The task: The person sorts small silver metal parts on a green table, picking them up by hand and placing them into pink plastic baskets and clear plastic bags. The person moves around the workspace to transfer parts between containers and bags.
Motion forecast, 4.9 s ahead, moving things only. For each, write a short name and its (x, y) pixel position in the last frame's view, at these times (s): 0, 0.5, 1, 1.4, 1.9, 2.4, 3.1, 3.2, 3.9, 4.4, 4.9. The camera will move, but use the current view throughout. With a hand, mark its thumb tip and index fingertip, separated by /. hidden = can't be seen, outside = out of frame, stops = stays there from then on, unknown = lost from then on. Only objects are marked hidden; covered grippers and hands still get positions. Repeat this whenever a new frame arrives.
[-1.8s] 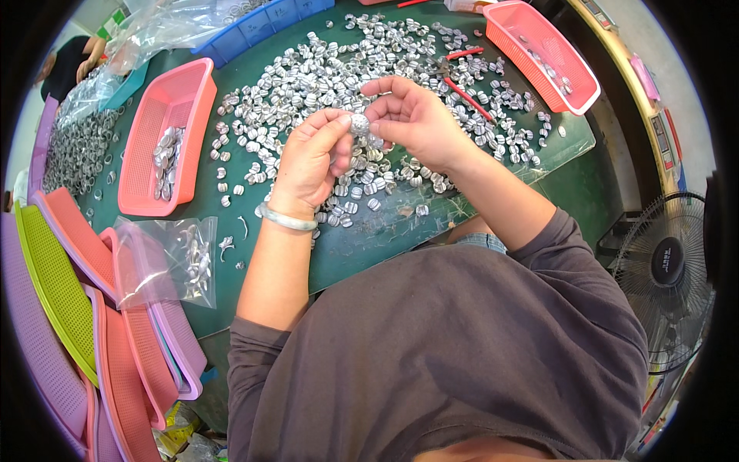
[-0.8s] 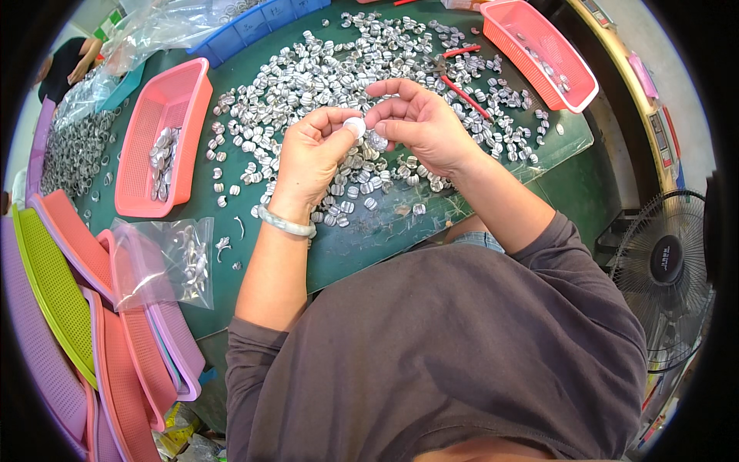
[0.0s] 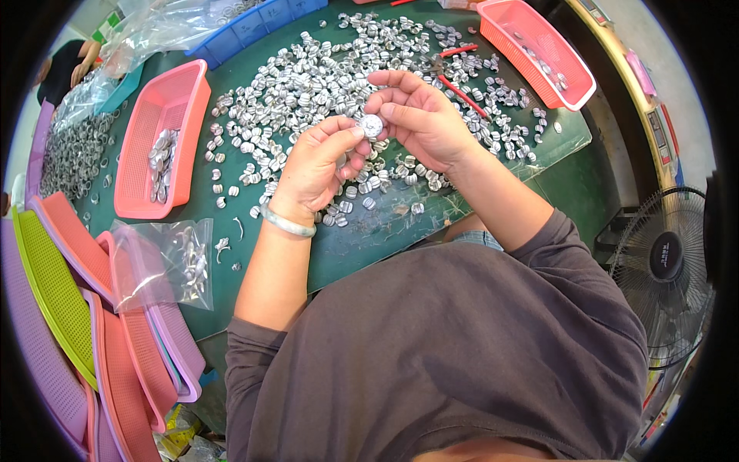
left hand: (358, 129)/(360, 131) (355, 124)/(361, 128) (353, 124)/(357, 118) (356, 128)/(358, 119) (356, 127)/(356, 121) (356, 130)/(358, 124) (357, 133)/(359, 125) (358, 135)/(360, 126) (352, 124)/(359, 118) (359, 127)/(356, 110) (360, 128)/(361, 112)
right hand: (387, 105)/(372, 79) (382, 124)/(373, 87) (380, 129)/(374, 91) (378, 129)/(372, 96) (377, 128)/(370, 97) unknown

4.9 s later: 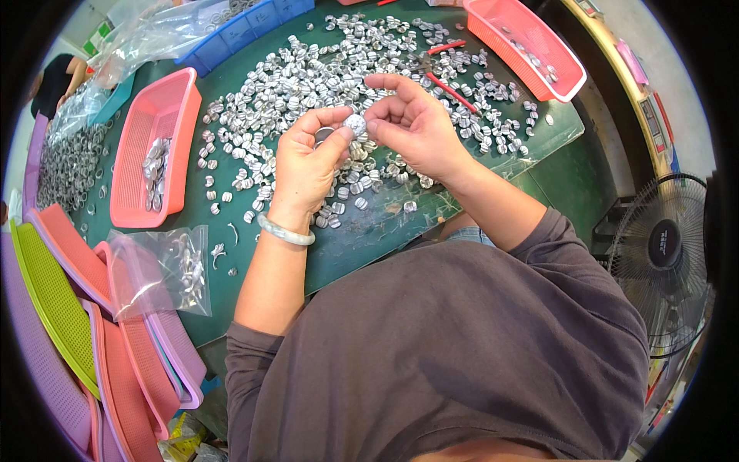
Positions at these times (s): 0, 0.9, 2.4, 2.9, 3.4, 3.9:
left hand: (349, 129)/(349, 113) (353, 131)/(351, 115) (356, 134)/(355, 117) (354, 132)/(352, 116) (357, 132)/(353, 117) (362, 133)/(364, 117)
right hand: (371, 124)/(368, 84) (375, 126)/(369, 87) (376, 118)/(366, 103) (376, 119)/(363, 109) (380, 123)/(376, 97) (383, 137)/(383, 93)

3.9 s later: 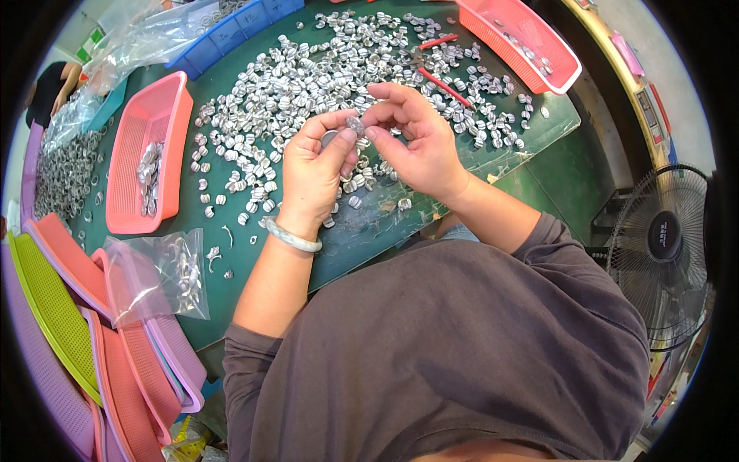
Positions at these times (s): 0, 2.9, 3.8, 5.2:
right hand: (375, 134)/(373, 90) (379, 117)/(368, 92) (379, 122)/(368, 89) (377, 134)/(372, 94)

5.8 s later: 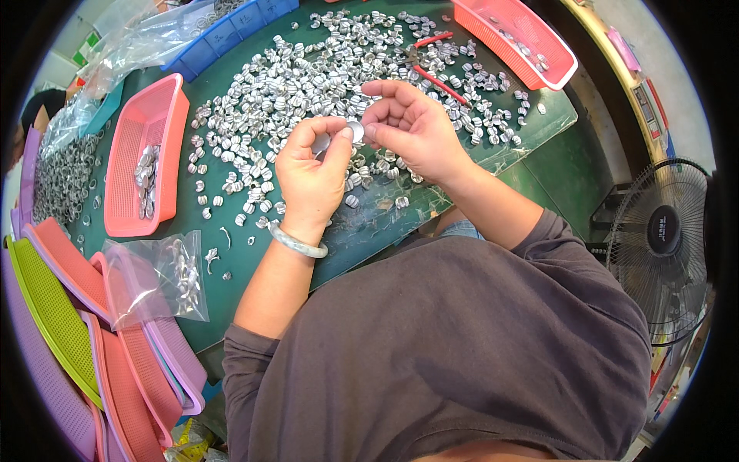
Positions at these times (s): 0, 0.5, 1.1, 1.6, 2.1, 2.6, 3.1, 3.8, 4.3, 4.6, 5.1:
handful of round silver discs: (354, 132) (356, 132) (359, 136) (357, 137) (355, 138) (351, 129) (352, 128) (356, 133) (362, 137) (361, 143) (313, 170)
left hand: (348, 133)/(344, 124) (350, 134)/(346, 124) (352, 135)/(349, 127) (353, 135)/(350, 128) (345, 134)/(345, 125) (334, 127)/(342, 131) (338, 128)/(339, 127) (344, 131)/(346, 132) (351, 135)/(353, 135) (349, 135)/(347, 140) (302, 145)/(314, 147)
right hand: (371, 128)/(363, 90) (371, 127)/(363, 94) (375, 131)/(364, 101) (372, 135)/(364, 106) (371, 134)/(364, 94) (369, 129)/(361, 98) (369, 123)/(365, 97) (373, 130)/(367, 97) (376, 129)/(368, 101) (374, 141)/(366, 115) (439, 124)/(435, 112)

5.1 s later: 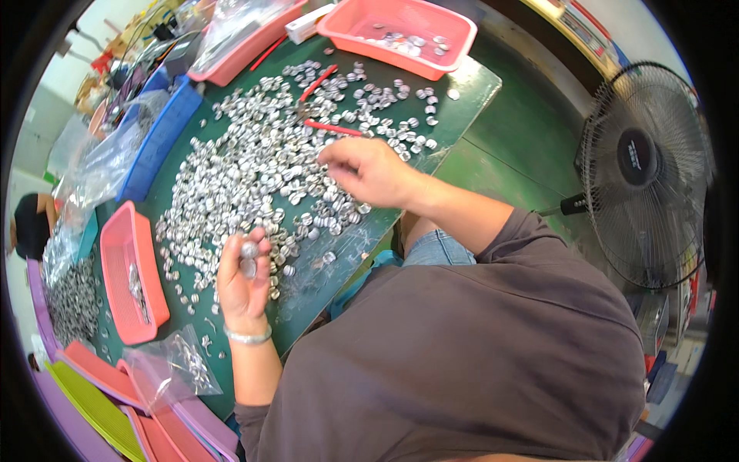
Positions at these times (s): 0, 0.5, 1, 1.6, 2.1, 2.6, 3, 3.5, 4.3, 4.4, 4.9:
red-handled pliers: (314, 112) (314, 112) (314, 112) (314, 112) (314, 112) (321, 105) (333, 103) (339, 164) (266, 97) (258, 87) (262, 169)
handful of round silver discs: (248, 256) (250, 290) (262, 295) (247, 315) (132, 310) (122, 307) (129, 304) hidden hidden hidden hidden
round silver disc: (454, 94) (457, 88) (455, 88) (448, 45) hidden hidden hidden hidden hidden hidden hidden
pile of small silver metal parts: (254, 167) (254, 167) (254, 167) (254, 167) (254, 167) (254, 167) (254, 167) (254, 167) (265, 185) (262, 186) (266, 193)
left hand: (232, 239)/(242, 237) (238, 269)/(241, 261) (250, 275)/(254, 266) (230, 296)/(240, 283) (118, 306)/(117, 287) (114, 307)/(108, 296) (116, 298)/(114, 289) (203, 254)/(181, 230) (258, 233)/(237, 204) (241, 225)/(224, 204) (246, 227)/(226, 204)
right hand: (336, 172)/(328, 162) (456, 96)/(454, 81) (453, 96)/(449, 81) (450, 40)/(447, 26) (353, 133)/(339, 116) (367, 105)/(349, 95) (366, 114)/(369, 106) (395, 168)/(394, 166) (284, 108)/(282, 104) (271, 96)/(271, 93) (303, 178)/(291, 175)

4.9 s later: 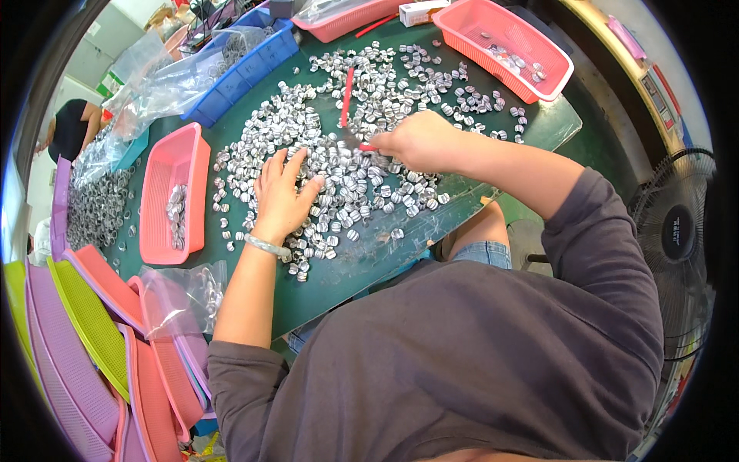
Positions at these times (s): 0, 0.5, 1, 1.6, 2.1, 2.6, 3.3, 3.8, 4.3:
red-handled pliers: (352, 131) (437, 92) (381, 96) (304, 90) (421, 67) (444, 81) stops
pile of small silver metal parts: (343, 156) (350, 151) (347, 157) (341, 166) (348, 160) (348, 160) (333, 174) (336, 145) (325, 137)
left hand: (317, 181)/(302, 153) (332, 210)/(327, 181) (351, 235)/(350, 203) (299, 270)/(276, 241) (315, 130)/(320, 112) (285, 104)/(284, 103) (225, 286)/(225, 274) (325, 273)/(301, 240) (336, 250)/(316, 226)
right hand: (391, 152)/(378, 146) (462, 113)/(456, 106) (403, 116)/(401, 112) (323, 103)/(319, 102) (442, 78)/(437, 72) (465, 105)/(453, 85) (406, 219)/(380, 166) (377, 177)/(370, 125) (408, 123)/(407, 85)

